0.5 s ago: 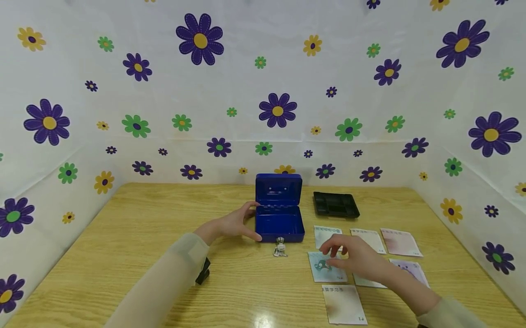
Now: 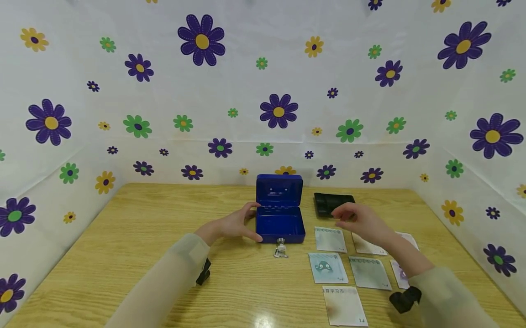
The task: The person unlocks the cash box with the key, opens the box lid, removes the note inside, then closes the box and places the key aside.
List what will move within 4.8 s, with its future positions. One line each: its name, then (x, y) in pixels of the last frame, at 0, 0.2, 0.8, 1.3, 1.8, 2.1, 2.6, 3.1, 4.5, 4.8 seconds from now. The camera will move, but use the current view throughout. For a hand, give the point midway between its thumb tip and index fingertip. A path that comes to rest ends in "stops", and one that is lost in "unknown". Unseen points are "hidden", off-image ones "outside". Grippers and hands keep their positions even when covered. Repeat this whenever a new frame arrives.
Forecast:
black plastic coin tray: (336, 204) (336, 204) (336, 204) (336, 206) (335, 205) (335, 205) (335, 205) (336, 202) (289, 217) (284, 218)
right hand: (333, 218) (338, 210) (340, 202) (339, 205) (338, 206) (338, 206) (338, 205) (340, 204) (297, 219) (289, 220)

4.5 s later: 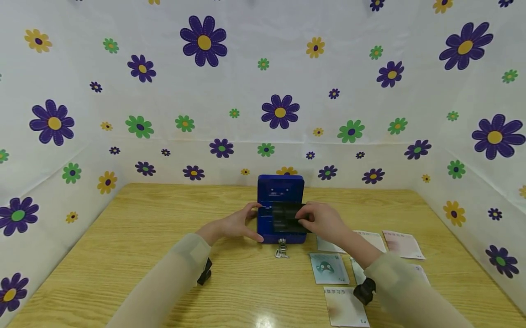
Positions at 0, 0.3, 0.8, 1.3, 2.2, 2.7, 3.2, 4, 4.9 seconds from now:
blue metal cash box: (280, 210) (280, 210) (280, 210) (280, 210) (280, 210) (281, 209) (281, 211) (282, 221) (282, 224)
black plastic coin tray: (291, 218) (285, 219) (278, 220) (279, 220) (283, 222) (283, 222) (283, 222) (283, 222) hidden
left hand: (265, 219) (264, 219) (265, 218) (264, 219) (253, 195) (263, 178) (264, 182) (267, 219) (268, 231)
right hand: (298, 219) (290, 220) (283, 221) (284, 223) (308, 184) (304, 177) (303, 183) (304, 220) (302, 231)

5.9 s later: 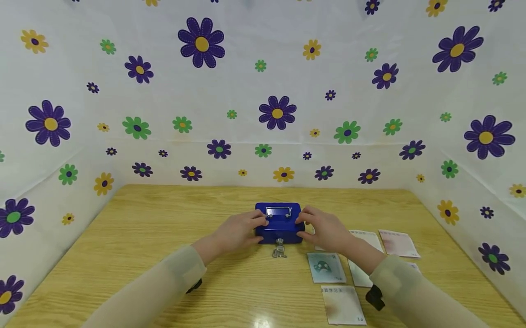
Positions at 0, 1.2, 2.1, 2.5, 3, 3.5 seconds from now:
small silver keys on a ring: (279, 251) (278, 253) (279, 251) (279, 251) (280, 259) (282, 262)
right hand: (297, 229) (281, 250) (283, 248) (283, 249) (286, 253) (285, 262)

